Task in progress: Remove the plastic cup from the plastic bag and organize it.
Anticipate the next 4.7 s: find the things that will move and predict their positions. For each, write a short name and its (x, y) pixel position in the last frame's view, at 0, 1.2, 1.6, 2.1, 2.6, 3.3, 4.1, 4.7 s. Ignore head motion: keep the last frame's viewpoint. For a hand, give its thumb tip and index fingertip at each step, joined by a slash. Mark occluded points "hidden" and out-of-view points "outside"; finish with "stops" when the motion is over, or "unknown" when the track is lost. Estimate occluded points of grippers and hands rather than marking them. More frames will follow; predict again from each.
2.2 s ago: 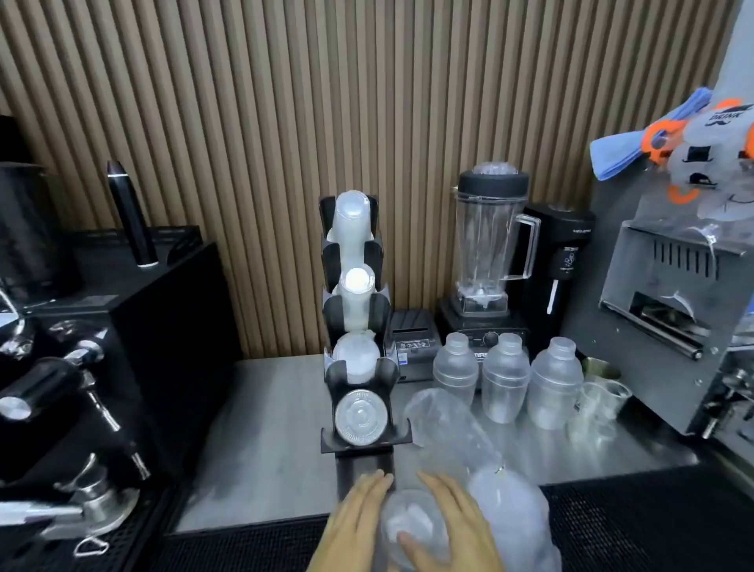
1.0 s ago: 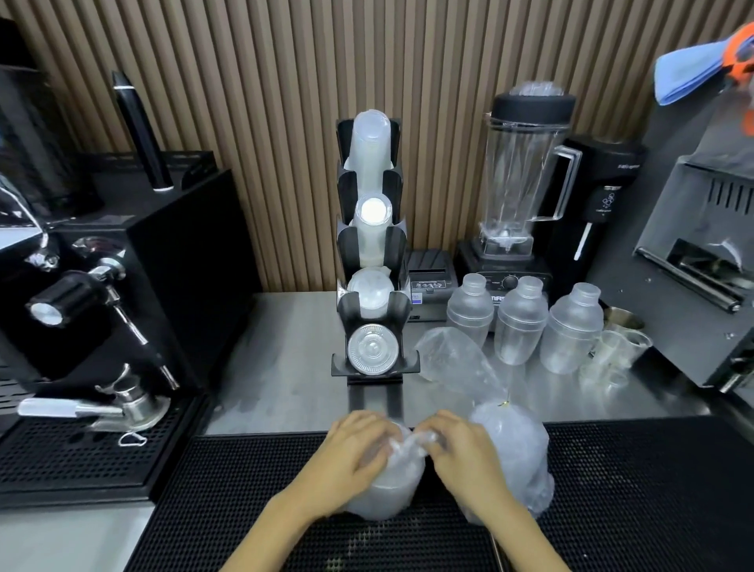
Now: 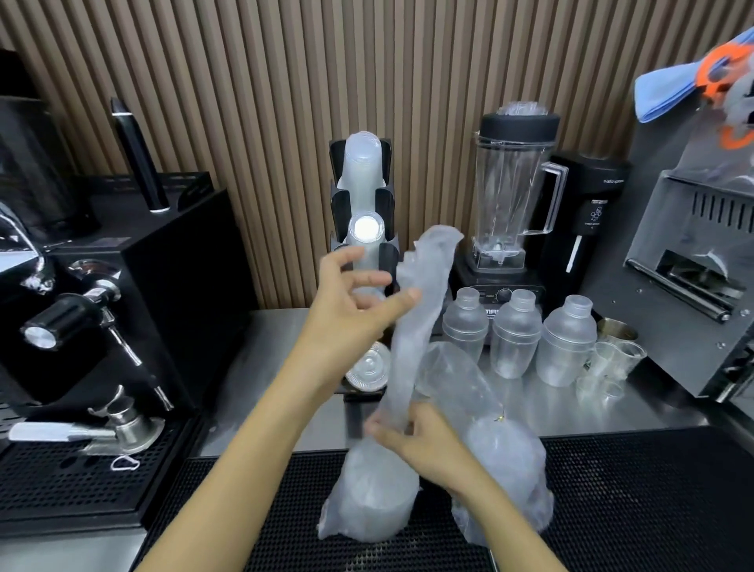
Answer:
clear plastic bag: (373, 478) (367, 487) (372, 475) (374, 472) (370, 470) (370, 481) (363, 484) (355, 504)
left hand: (413, 288)/(367, 245) (364, 398)/(348, 378) (304, 321)/(305, 326) (404, 219)/(385, 190) (361, 242)/(348, 224) (372, 411)/(383, 413) (372, 435)/(352, 445) (365, 486)/(326, 471)
right hand: (367, 423)/(366, 423) (349, 420)/(356, 425) (381, 353)/(387, 350) (411, 247)/(428, 238) (386, 438)/(413, 407) (379, 440)/(414, 440) (394, 441)/(392, 450) (403, 501)/(413, 500)

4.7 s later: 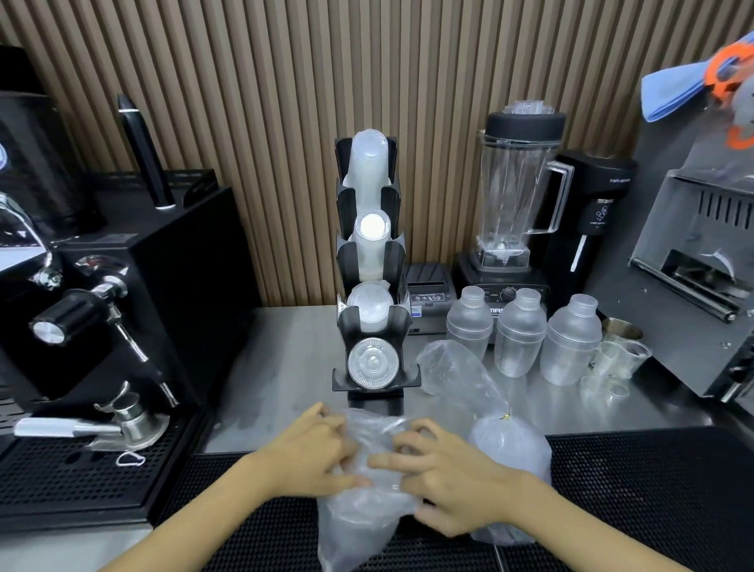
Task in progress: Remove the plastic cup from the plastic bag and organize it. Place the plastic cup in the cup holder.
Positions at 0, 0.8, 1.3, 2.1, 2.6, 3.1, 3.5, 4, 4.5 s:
clear plastic bag: (363, 501) (364, 521) (360, 529) (369, 513) (380, 508) (379, 517) (385, 498) stops
stack of clear plastic lids: hidden (370, 481) (367, 484) (369, 481) (387, 468) (405, 470) (386, 362) (385, 365) (380, 364)
left hand: (372, 484)/(332, 469) (362, 528)/(373, 458) (328, 524)/(332, 521) (371, 556)/(342, 454) (375, 539)/(363, 442) (394, 514)/(427, 436) (385, 403)/(398, 323) (392, 396)/(383, 325) (362, 367)/(376, 346)
right hand: (410, 499)/(420, 498) (391, 458)/(383, 445) (371, 533)/(385, 444) (365, 548)/(408, 454) (362, 507)/(401, 427) (431, 490)/(443, 413) (408, 391)/(429, 345) (399, 392)/(424, 344) (395, 403)/(423, 354)

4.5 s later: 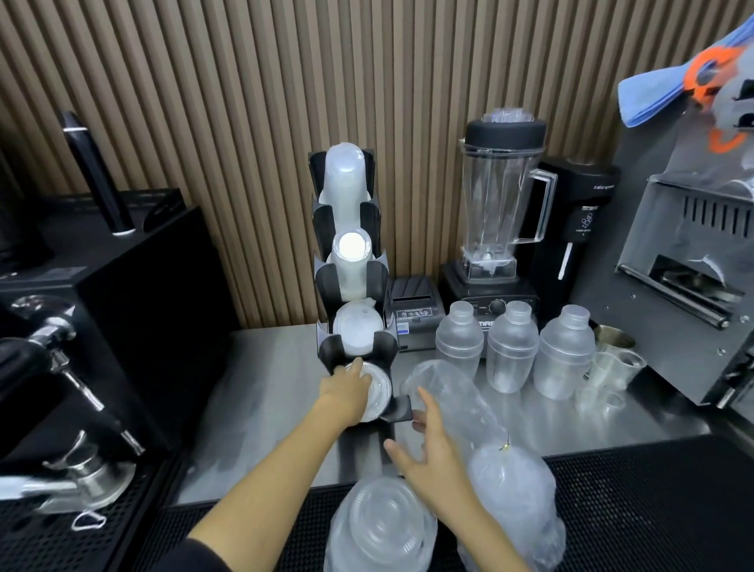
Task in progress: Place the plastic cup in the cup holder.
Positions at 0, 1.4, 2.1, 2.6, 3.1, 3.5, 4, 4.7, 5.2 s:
clear plastic bag: (381, 540) (381, 540) (381, 540) (381, 540) outside outside outside (364, 570) (364, 570)
stack of clear plastic lids: (385, 519) (379, 385) (368, 393) (361, 395) (361, 395) (361, 395) (361, 395) hidden hidden
stack of clear plastic lids: hidden (380, 529) (380, 529) (380, 529) (385, 538) (388, 530) (387, 493) (372, 393) (372, 392)
left hand: (347, 397)/(362, 372) (397, 420)/(383, 337) (358, 392)/(364, 363) (362, 435)/(374, 420) (413, 570)/(387, 491) outside/(390, 485) (405, 545)/(397, 446) (371, 438)/(378, 359) (377, 411)/(373, 346)
right hand: (384, 440)/(413, 383) (407, 491)/(403, 451) (415, 401)/(407, 368) (421, 465)/(407, 445) (415, 504)/(402, 486) (407, 484)/(401, 478) (404, 482)/(392, 482) (348, 547)/(384, 465) (349, 568)/(365, 480)

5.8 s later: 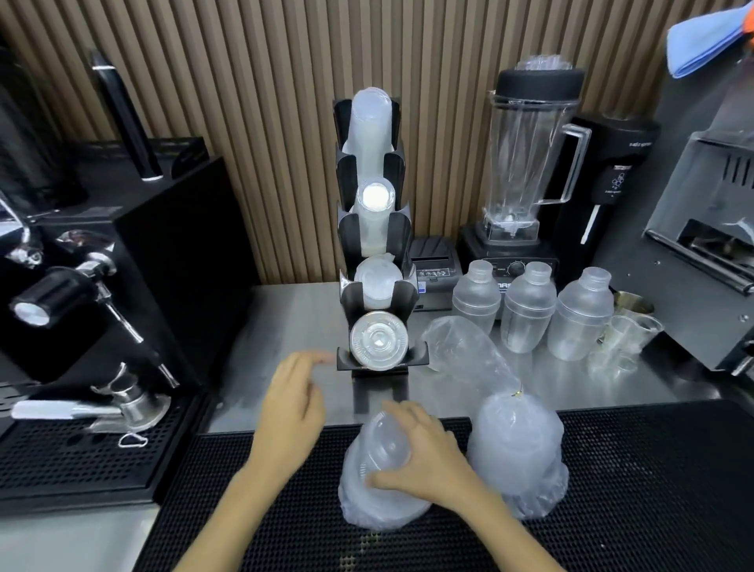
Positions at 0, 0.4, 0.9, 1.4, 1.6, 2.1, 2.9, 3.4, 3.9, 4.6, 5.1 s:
clear plastic bag: (381, 489) (393, 480) (392, 476) (398, 478) (397, 484) (402, 487) (390, 487) (378, 487) (383, 478) stops
stack of clear plastic lids: (386, 443) (368, 329) (370, 342) (371, 337) (379, 339) (379, 339) (379, 339) (379, 339) hidden hidden hidden
stack of clear plastic lids: hidden (391, 469) (391, 469) (391, 469) (394, 472) (397, 465) (361, 456) (350, 413) (393, 335) (390, 339) (385, 337)
left hand: (315, 388)/(334, 363) (388, 528)/(375, 423) (385, 520)/(371, 418) (401, 477)/(399, 433) (416, 497)/(399, 438) (420, 502)/(391, 425) (394, 489)/(357, 425) (388, 435)/(350, 376) (406, 363)/(404, 308) (392, 371)/(397, 312) (373, 355)/(391, 325)
right hand: (366, 479)/(377, 396) (366, 364)/(353, 290) (381, 386)/(356, 319) (368, 366)/(366, 297) (407, 399)/(400, 381) (439, 471)/(420, 463) (417, 448)/(412, 450) (389, 470)/(389, 434) (412, 434)/(421, 387) (400, 408)/(405, 369) (393, 417)/(396, 381)

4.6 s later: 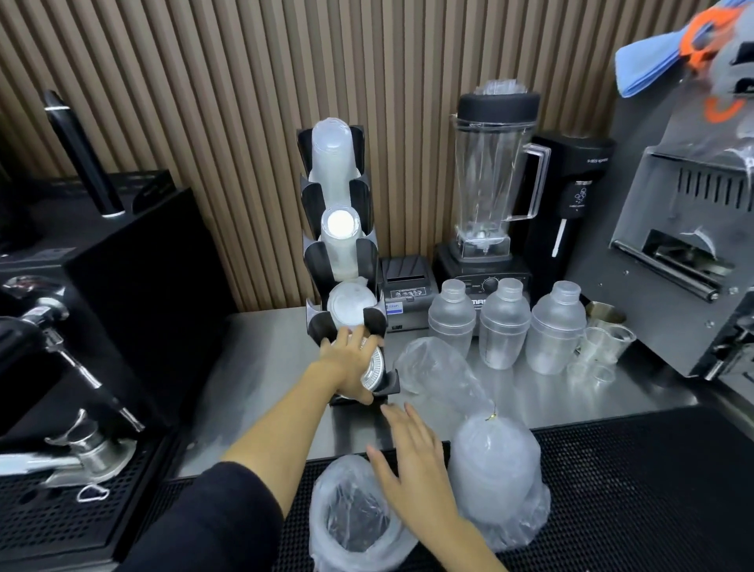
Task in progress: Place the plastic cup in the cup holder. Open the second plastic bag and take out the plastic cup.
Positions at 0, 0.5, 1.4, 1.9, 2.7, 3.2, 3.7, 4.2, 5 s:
clear plastic bag of cups: (498, 478) (498, 478) (498, 478) (484, 493) (379, 554) (385, 549) (381, 547) (371, 547) (375, 542)
stack of clear plastic lids: (366, 367) (359, 368) (348, 378) stops
gold twist tie: (491, 416) (491, 416) (491, 416) (491, 416) (374, 465) (386, 458) (388, 452) (367, 452) (375, 449)
left hand: (369, 401)/(373, 339) (346, 386)/(365, 353) (370, 495)/(372, 466) (507, 539)/(459, 443) (349, 458)/(375, 434) (384, 449)/(386, 444) (388, 442)/(385, 441) (380, 449)/(385, 452) (386, 459)/(391, 455)
right hand: (372, 445)/(379, 400) (365, 455)/(371, 413) (436, 422)/(439, 397) (464, 456)/(484, 427) (368, 473)/(386, 447) (392, 451)/(392, 454) (393, 437)/(392, 440) (365, 448)/(374, 443) (385, 434)/(387, 435)

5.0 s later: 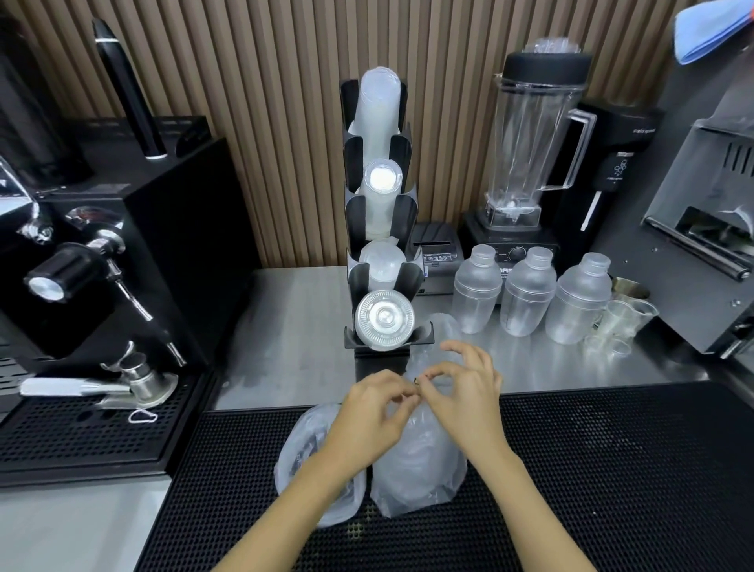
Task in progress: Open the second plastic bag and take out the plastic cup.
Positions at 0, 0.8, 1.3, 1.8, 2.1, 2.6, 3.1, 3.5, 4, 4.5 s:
clear plastic bag of cups: (418, 458) (413, 456) (415, 458) (418, 461) (430, 451) (427, 452) (442, 439) (456, 440) (434, 457) (433, 454)
gold twist tie: (417, 383) (416, 383) (408, 388) (429, 394) (464, 392) (509, 461) (509, 461) (509, 461) (509, 461) hidden
left hand: (419, 397)/(424, 395) (406, 378)/(409, 378) (415, 391)/(405, 389) (415, 386)/(417, 386) (428, 417)/(415, 388) (475, 392)/(450, 361) (473, 313)/(448, 227) (443, 255)/(454, 285) (422, 431)/(422, 409) (437, 411)/(408, 416)
right hand: (418, 376)/(419, 378) (415, 385)/(421, 384) (405, 388)/(407, 388) (429, 403)/(432, 406) (467, 393)/(473, 395) (487, 380)/(508, 357) (476, 293)/(473, 286) (409, 356)/(432, 371) (426, 430)/(430, 413) (434, 435)/(462, 447)

